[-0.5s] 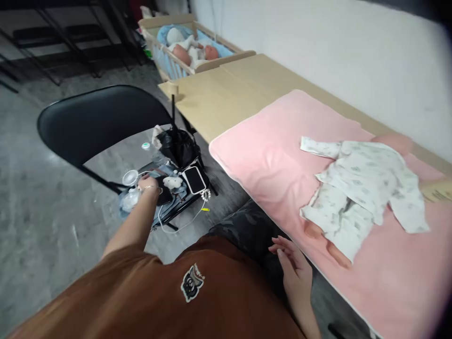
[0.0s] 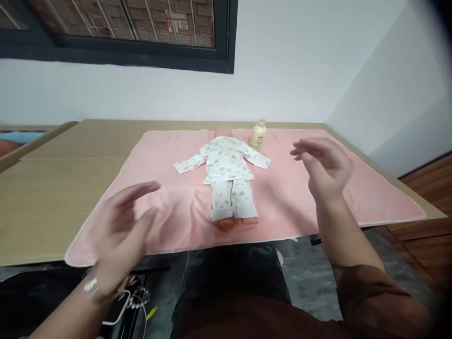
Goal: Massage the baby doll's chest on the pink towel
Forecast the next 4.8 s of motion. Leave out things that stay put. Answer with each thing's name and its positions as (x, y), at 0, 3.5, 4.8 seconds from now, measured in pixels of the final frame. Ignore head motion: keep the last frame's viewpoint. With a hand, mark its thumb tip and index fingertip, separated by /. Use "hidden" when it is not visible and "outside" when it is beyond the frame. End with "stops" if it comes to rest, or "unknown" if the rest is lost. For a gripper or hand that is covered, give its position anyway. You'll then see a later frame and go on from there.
right hand: (300, 155)/(295, 143) (313, 183)/(311, 170) (249, 126)/(255, 121)

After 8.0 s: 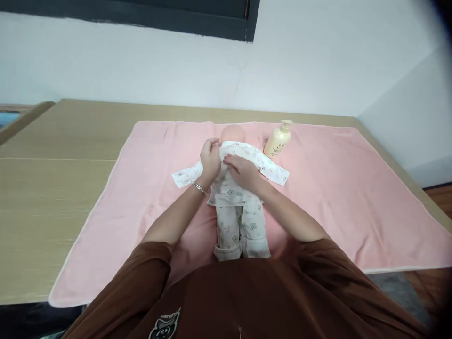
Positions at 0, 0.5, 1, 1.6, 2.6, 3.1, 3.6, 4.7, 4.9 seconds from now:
left hand: (214, 139)/(219, 138) (225, 153)/(227, 145) (223, 155)/(228, 147) (228, 157)/(228, 148) (232, 157)/(231, 154) (232, 158)/(228, 152) (231, 155)/(229, 154) (232, 158)/(228, 147) (232, 158)/(227, 147)
right hand: (231, 163)/(220, 159) (234, 158)/(239, 146) (236, 155)/(239, 144) (238, 153)/(246, 145) (237, 156)/(241, 152) (237, 156)/(242, 157) (237, 158)/(240, 158) (237, 157)/(239, 146) (237, 157)/(239, 146)

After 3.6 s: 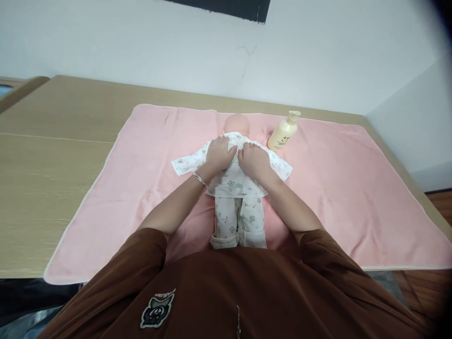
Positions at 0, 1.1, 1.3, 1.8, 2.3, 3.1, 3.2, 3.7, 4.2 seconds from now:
right hand: (240, 149)/(242, 150) (240, 148)/(243, 138) (240, 148)/(242, 137) (240, 148)/(244, 136) (240, 146)/(243, 142) (241, 145)/(242, 144) (241, 148)/(242, 150) (240, 145)/(242, 141) (242, 144)/(242, 142)

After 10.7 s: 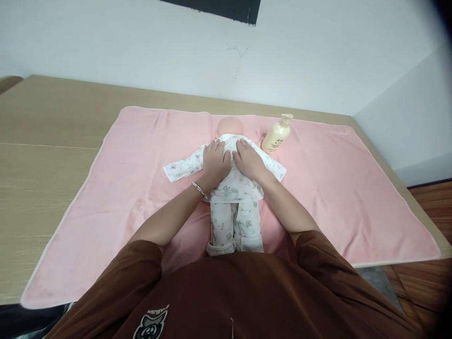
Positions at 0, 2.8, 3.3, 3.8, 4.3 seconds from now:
left hand: (228, 152)/(226, 144) (254, 126)/(253, 111) (260, 96)/(265, 104) (250, 110)/(253, 115) (234, 124)/(242, 114)
right hand: (235, 153)/(237, 142) (333, 120)/(329, 95) (280, 120)/(275, 110) (281, 118)/(273, 114) (282, 115)/(277, 112)

